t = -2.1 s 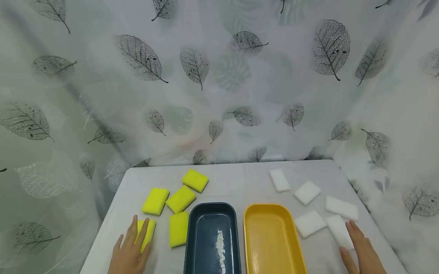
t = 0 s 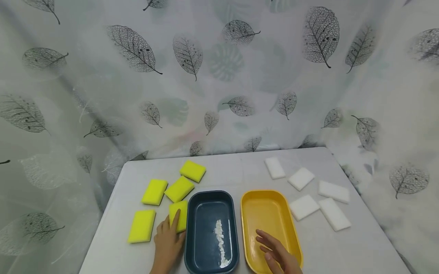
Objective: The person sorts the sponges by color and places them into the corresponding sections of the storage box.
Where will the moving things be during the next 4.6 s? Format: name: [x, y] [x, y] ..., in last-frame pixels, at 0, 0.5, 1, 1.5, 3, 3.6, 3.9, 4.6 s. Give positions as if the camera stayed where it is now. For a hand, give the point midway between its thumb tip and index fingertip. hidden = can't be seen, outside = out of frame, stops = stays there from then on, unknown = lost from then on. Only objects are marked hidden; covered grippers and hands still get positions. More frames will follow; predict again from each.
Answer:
yellow sponge: [178, 215] [177, 215] [174, 215] [175, 213] [219, 217] stops
left hand: [184, 221] [183, 219] [178, 216] [181, 217] [224, 223] [222, 222] [210, 213] [185, 190]
right hand: [263, 241] [244, 271] unknown

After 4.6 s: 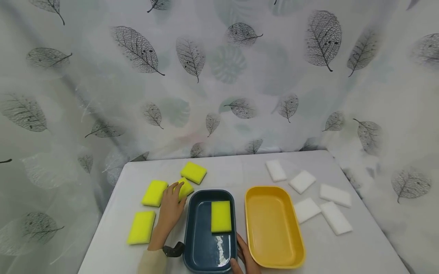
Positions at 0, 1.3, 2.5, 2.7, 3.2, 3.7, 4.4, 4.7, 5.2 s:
yellow sponge: [182, 190] [174, 193] [195, 209] [197, 209] [202, 211] [201, 213] stops
left hand: [186, 191] [175, 195] [201, 211] [204, 213] [209, 214] [209, 215] [213, 218] [218, 220] [224, 225]

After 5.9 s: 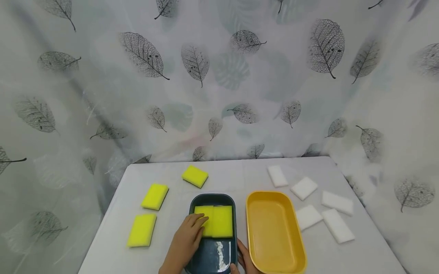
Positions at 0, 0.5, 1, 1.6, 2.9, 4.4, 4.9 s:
yellow sponge: [142, 230] [142, 230] [144, 228] [145, 229] [182, 232] [213, 249] [213, 247]
left hand: [208, 224] [173, 220] [145, 231] [145, 234] [182, 235] [214, 258] [211, 252]

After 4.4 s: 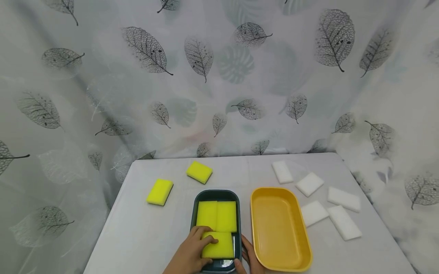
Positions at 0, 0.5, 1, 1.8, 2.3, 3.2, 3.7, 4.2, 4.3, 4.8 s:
yellow sponge: [160, 192] [160, 192] [160, 192] [160, 192] [160, 192] [159, 192] [162, 194] [179, 199] [183, 201] [193, 205]
left hand: [218, 254] [215, 248] [217, 250] [194, 213] [167, 199] [154, 200] [155, 202] [173, 208] [176, 209] [188, 214]

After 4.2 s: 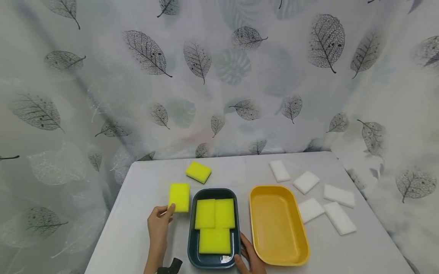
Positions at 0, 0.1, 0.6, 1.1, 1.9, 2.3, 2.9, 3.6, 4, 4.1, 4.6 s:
yellow sponge: [179, 198] [183, 199] [193, 202] [210, 209] [214, 211] [208, 208] stops
left hand: [173, 206] [176, 207] [188, 212] [203, 219] [205, 221] [201, 218] [201, 217] [199, 185] [197, 175] [197, 174] [202, 175]

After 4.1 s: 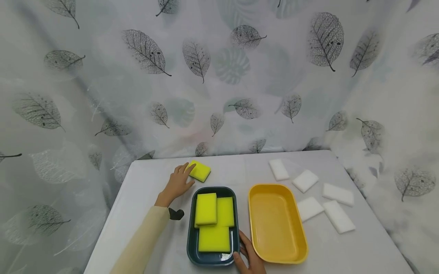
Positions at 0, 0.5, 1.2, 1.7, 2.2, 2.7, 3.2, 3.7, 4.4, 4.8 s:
yellow sponge: [199, 171] [199, 172] [198, 173] [194, 174] [202, 178] [206, 180] [215, 188] [225, 204] [232, 223] [230, 222]
left hand: [196, 173] [201, 174] [199, 177] [194, 179] [200, 185] [203, 188] [210, 197] [219, 210] [224, 225] [224, 221]

